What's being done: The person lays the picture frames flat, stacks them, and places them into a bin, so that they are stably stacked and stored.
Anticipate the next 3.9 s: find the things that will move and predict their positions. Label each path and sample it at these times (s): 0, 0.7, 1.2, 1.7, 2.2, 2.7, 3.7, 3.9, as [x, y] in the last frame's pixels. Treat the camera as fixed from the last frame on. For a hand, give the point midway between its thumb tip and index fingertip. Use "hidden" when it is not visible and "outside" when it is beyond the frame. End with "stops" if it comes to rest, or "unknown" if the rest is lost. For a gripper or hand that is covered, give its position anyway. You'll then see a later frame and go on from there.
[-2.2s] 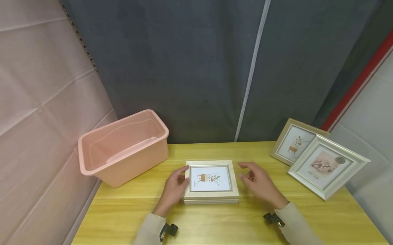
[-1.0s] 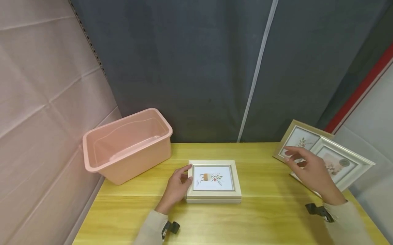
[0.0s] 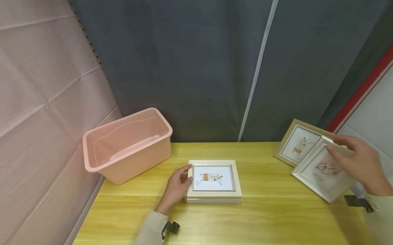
white picture frame with pink flower print: [330, 169] [328, 169] [325, 173] [320, 180] [310, 179] [299, 176] [265, 182] [258, 186]
left hand: [192, 172] [192, 172] [192, 172] [192, 172] [192, 172] [192, 173] [213, 171] [217, 171]
right hand: [332, 142] [336, 148] [330, 155] [323, 159] [316, 158] [312, 155] [279, 158] [271, 161]

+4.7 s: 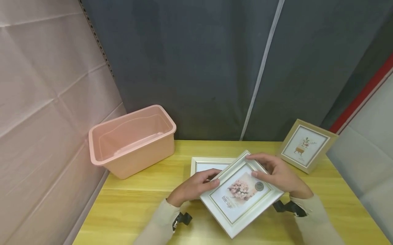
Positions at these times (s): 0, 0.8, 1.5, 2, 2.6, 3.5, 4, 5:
white picture frame with pink flower print: [241, 193] [231, 180] [223, 171] [217, 170] stops
left hand: [224, 179] [206, 169] [198, 165] [193, 161] [193, 161] [193, 163] stops
right hand: [251, 168] [247, 159] [242, 158] [238, 162] [236, 163] [235, 166] [238, 165] [261, 147]

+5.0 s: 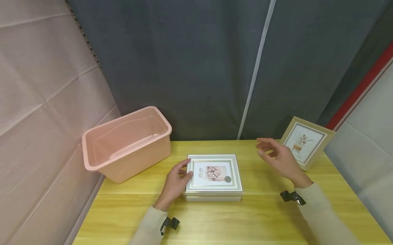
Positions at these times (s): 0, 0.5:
right hand: [258, 147] [286, 130]

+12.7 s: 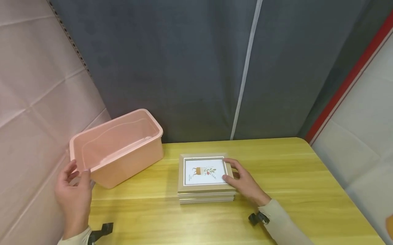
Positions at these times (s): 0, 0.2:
left hand: [78, 165] [70, 165]

